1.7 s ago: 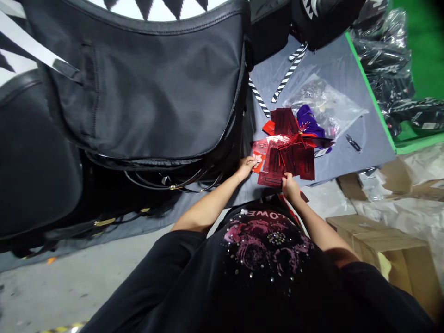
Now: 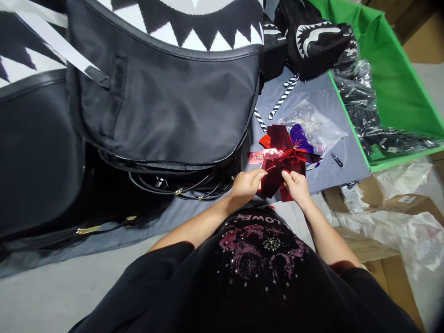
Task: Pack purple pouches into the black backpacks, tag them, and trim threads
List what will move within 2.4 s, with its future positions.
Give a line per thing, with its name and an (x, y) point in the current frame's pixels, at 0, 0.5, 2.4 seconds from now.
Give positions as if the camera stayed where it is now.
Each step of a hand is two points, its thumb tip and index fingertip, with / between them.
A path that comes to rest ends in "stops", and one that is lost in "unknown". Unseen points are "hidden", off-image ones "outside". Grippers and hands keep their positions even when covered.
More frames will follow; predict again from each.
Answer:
dark red hang tag: (271, 182) (271, 184) (296, 196)
left hand: (263, 174)/(268, 176) (266, 177)/(270, 184) (298, 150)/(291, 136)
right hand: (282, 172)/(286, 184) (276, 178)/(277, 187) (302, 179)/(301, 186)

